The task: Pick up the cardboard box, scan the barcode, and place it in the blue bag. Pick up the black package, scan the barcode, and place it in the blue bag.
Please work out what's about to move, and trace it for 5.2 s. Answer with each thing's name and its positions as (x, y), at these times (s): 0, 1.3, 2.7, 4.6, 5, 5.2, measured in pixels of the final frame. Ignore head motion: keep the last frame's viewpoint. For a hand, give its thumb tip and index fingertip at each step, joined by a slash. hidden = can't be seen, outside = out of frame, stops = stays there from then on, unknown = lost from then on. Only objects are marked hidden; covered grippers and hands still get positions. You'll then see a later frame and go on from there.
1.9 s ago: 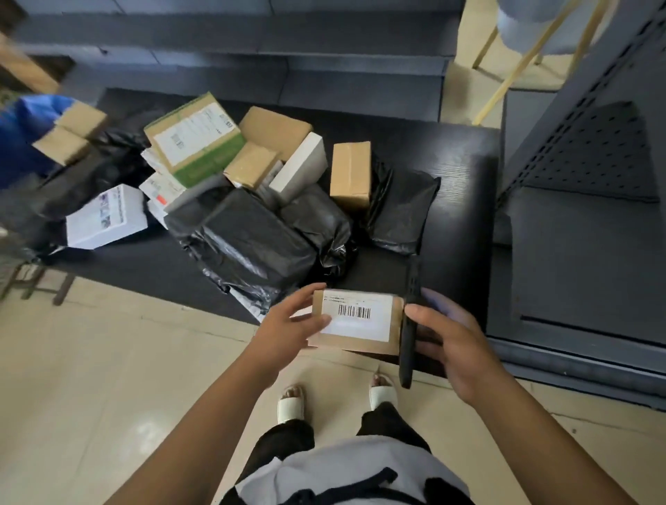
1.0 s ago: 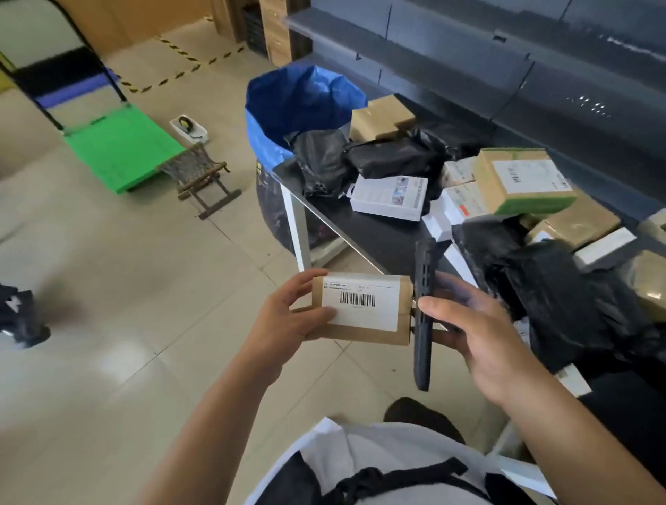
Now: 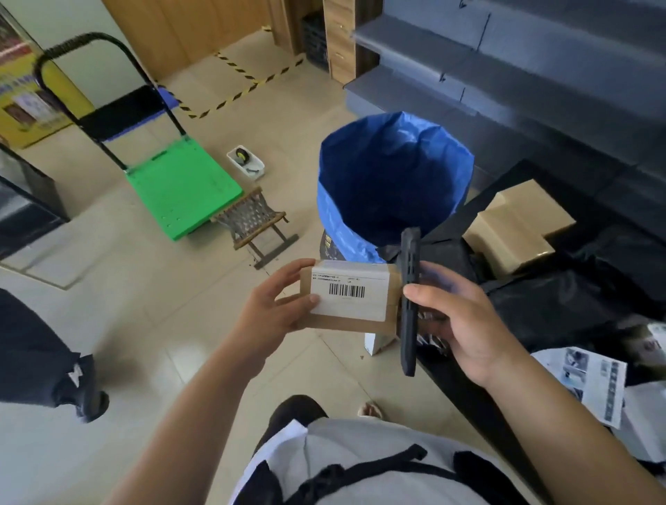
small cardboard box with barcode label: (350, 296) (390, 158) hidden hidden hidden hidden
black handheld barcode scanner: (409, 302) (384, 205) outside hidden hidden hidden
left hand: (316, 297)/(315, 264) (381, 146)/(390, 142) outside outside outside outside
right hand: (407, 291)/(396, 269) (391, 195)/(402, 194) outside unknown

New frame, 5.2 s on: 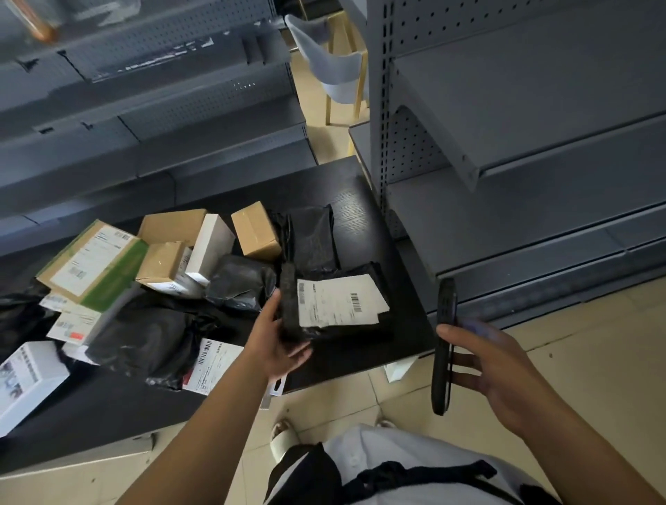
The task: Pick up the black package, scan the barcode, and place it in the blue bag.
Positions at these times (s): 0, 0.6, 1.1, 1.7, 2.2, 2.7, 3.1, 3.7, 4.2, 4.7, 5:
black handheld barcode scanner: (443, 346) (459, 354) (456, 364) (409, 374) (382, 381) (360, 388) (358, 395) (373, 397) (374, 338) (364, 337) (350, 338)
black package with large white label: (335, 304) (338, 303) (341, 312) (346, 316) (346, 317) (347, 316) (346, 317) (344, 315) (335, 325) (335, 327) (318, 330)
left hand: (289, 296)/(309, 313) (314, 269)/(297, 249) (358, 347)/(340, 307) (331, 349)/(320, 306) (329, 346)/(323, 307) (330, 347)/(323, 309) (332, 349)/(320, 308) (330, 351)/(319, 308) (317, 335)/(300, 314) (318, 341)/(323, 329) (297, 360)/(301, 337)
right hand: (437, 332)/(435, 324) (453, 340)/(450, 327) (448, 350)/(448, 337) (393, 355)/(400, 345) (343, 384)/(377, 361) (327, 380)/(359, 377) (326, 386)/(356, 384) (338, 392)/(373, 380) (357, 327)/(366, 323) (352, 325)/(350, 320) (342, 328)/(335, 321)

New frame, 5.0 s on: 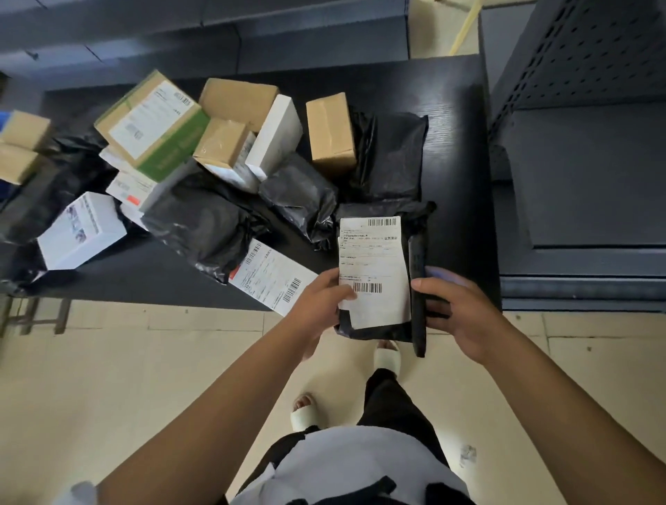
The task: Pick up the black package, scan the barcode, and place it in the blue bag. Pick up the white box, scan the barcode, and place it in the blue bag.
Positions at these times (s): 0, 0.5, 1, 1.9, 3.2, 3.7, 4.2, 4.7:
black handheld barcode scanner: (417, 296) (175, 364) outside outside outside outside outside outside
black package with large white label: (377, 271) (117, 336) outside outside outside outside hidden hidden
left hand: (350, 298)/(359, 275) (93, 385)/(106, 331) outside outside outside outside outside (45, 363)/(59, 362)
right hand: (411, 282)/(404, 271) (152, 357)/(153, 329) outside outside outside outside outside outside

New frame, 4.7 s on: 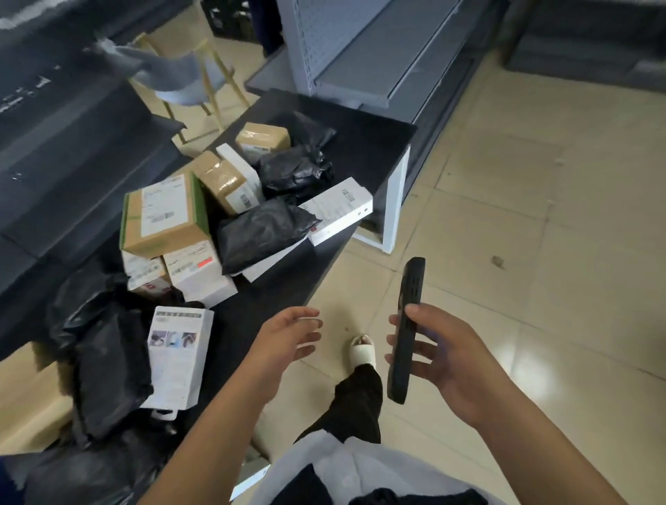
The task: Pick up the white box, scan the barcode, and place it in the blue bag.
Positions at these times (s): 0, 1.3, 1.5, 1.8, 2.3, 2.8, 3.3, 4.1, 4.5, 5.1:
black handheld barcode scanner: (406, 330) (419, 63) (425, 53) (437, 51) (441, 62) (424, 69) (422, 95) (433, 98) (413, 116) (382, 138)
white box with hang tab and label: (337, 209) (366, 168) (376, 148) (368, 147) (368, 142) (362, 151) stops
left hand: (314, 323)/(319, 315) (380, 173)/(355, 144) (388, 154)/(370, 121) (368, 148)/(372, 122) (377, 147)/(348, 125) (385, 159)/(353, 156) (375, 170)/(348, 164) (370, 173)/(350, 160) (370, 172)/(350, 163) (373, 173)/(356, 166)
right hand: (405, 310)/(391, 311) (411, 56)/(413, 62) (416, 47)/(417, 54) (428, 44)/(427, 54) (433, 58)/(431, 65) (412, 55)/(406, 86) (414, 114)/(413, 100) (419, 116)/(426, 100) (398, 114)/(404, 124) (374, 133)/(373, 141)

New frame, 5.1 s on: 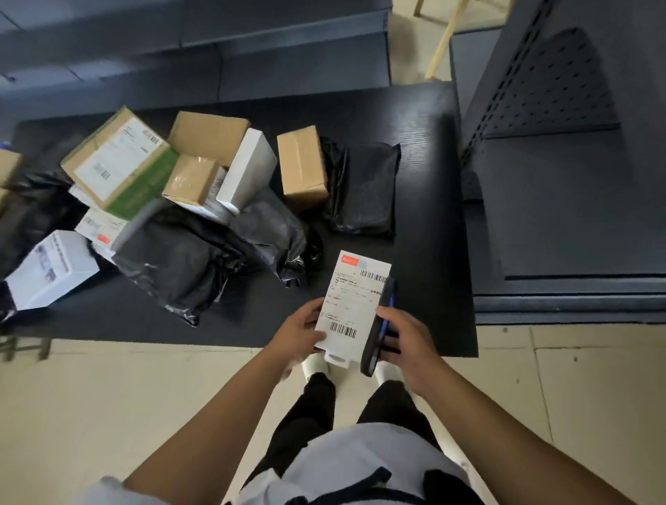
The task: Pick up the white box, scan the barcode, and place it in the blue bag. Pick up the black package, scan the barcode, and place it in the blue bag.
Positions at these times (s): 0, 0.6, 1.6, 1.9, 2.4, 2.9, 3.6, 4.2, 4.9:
black handheld barcode scanner: (379, 326) (313, 333) outside outside outside outside outside outside outside
white box with hang tab and label: (353, 306) (277, 307) outside outside outside outside outside hidden hidden
left hand: (319, 339)/(331, 305) (254, 358)/(252, 317) outside outside outside outside outside outside outside/(0, 419)
right hand: (374, 313)/(374, 310) (305, 314)/(302, 298) outside outside outside outside outside outside outside

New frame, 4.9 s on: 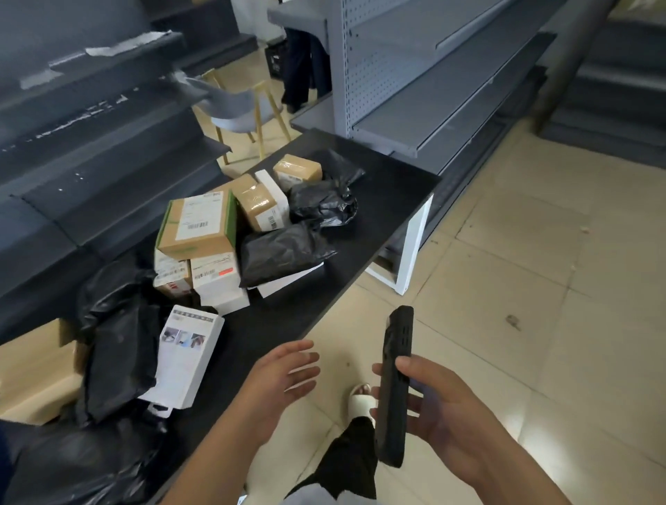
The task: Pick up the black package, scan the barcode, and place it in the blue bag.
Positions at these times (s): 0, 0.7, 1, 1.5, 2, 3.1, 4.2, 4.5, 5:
black handheld barcode scanner: (394, 385) (436, 176) (435, 155) (438, 128) (430, 116) (456, 128) (467, 125) (472, 124) (468, 130)
small flat black package: (340, 168) (340, 168) (340, 168) (334, 161) (336, 155) (377, 183) (385, 187) (389, 189) (394, 188)
left hand: (308, 356)/(312, 345) (351, 195)/(355, 189) (358, 159)/(355, 157) (349, 173)/(343, 172) (350, 161)/(346, 161) (365, 158)/(368, 150) (397, 174)/(365, 189) (414, 193)/(384, 191) (401, 196)/(379, 185)
right hand: (392, 371)/(376, 372) (434, 151)/(426, 179) (430, 137)/(425, 161) (430, 120)/(425, 137) (422, 111)/(421, 122) (452, 114)/(447, 133) (464, 116)/(456, 132) (469, 114)/(460, 132) (464, 122)/(456, 142)

